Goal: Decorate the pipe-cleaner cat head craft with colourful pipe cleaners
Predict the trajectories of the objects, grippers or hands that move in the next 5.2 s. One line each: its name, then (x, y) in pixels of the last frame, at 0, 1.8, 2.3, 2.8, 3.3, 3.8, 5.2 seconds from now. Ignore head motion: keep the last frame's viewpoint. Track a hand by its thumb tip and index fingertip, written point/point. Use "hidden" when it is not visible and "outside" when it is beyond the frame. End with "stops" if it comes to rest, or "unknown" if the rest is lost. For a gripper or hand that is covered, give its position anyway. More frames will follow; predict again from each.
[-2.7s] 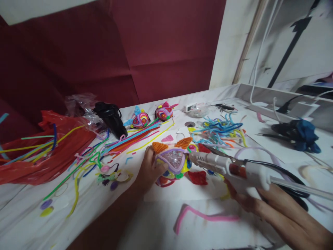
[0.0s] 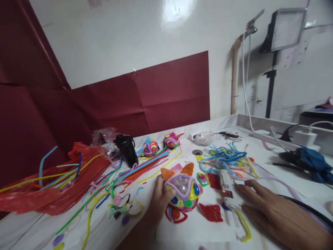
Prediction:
pink pipe cleaner: outside outside outside outside outside hidden (179, 184)
right hand: (248, 202)/(235, 192) (188, 237)/(197, 245) unknown

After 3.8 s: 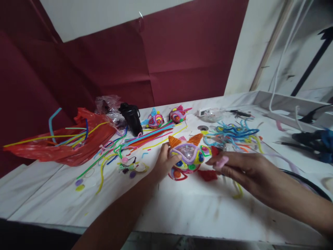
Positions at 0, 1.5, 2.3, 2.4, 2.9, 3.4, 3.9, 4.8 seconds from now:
left hand: (181, 155)/(177, 145) (180, 154)/(176, 147) (174, 149)/(172, 148) (174, 150)/(175, 147) (176, 151)/(179, 150) (176, 151)/(180, 149) (177, 151)/(180, 150) (179, 153)/(183, 151)

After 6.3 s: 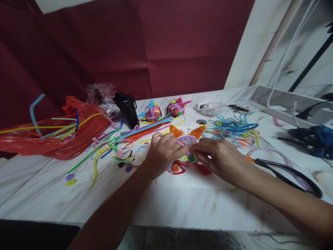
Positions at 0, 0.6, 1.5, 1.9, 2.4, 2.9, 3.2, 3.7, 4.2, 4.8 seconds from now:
left hand: (177, 145)/(186, 147) (176, 145)/(185, 149) (174, 145)/(186, 148) (175, 145)/(187, 147) (175, 146)/(186, 148) (175, 145)/(188, 149) (174, 145)/(187, 149) (174, 147)/(183, 141) (191, 155)/(192, 144) (196, 158)/(195, 146)
right hand: (196, 152)/(189, 154) (201, 145)/(194, 147) (196, 142)/(189, 145) (196, 138)/(191, 142) (197, 137)/(193, 139) (198, 137)/(192, 140) (197, 138)/(193, 139) (196, 138)/(194, 139) (196, 140)/(194, 141) (197, 141)/(202, 141)

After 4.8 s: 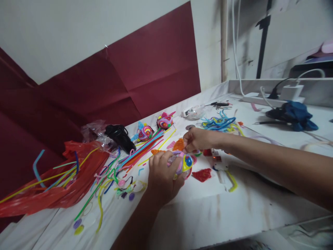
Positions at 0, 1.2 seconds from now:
pink pipe cleaner: (180, 159) (164, 165)
right hand: (185, 152)/(188, 151) (173, 158)/(175, 157)

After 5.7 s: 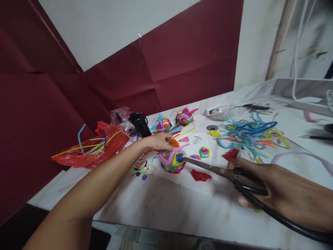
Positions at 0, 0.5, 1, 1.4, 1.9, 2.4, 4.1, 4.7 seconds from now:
large black-handled scissors: hidden (229, 173) (223, 170) (222, 170) (222, 171) (221, 171) hidden (220, 151)

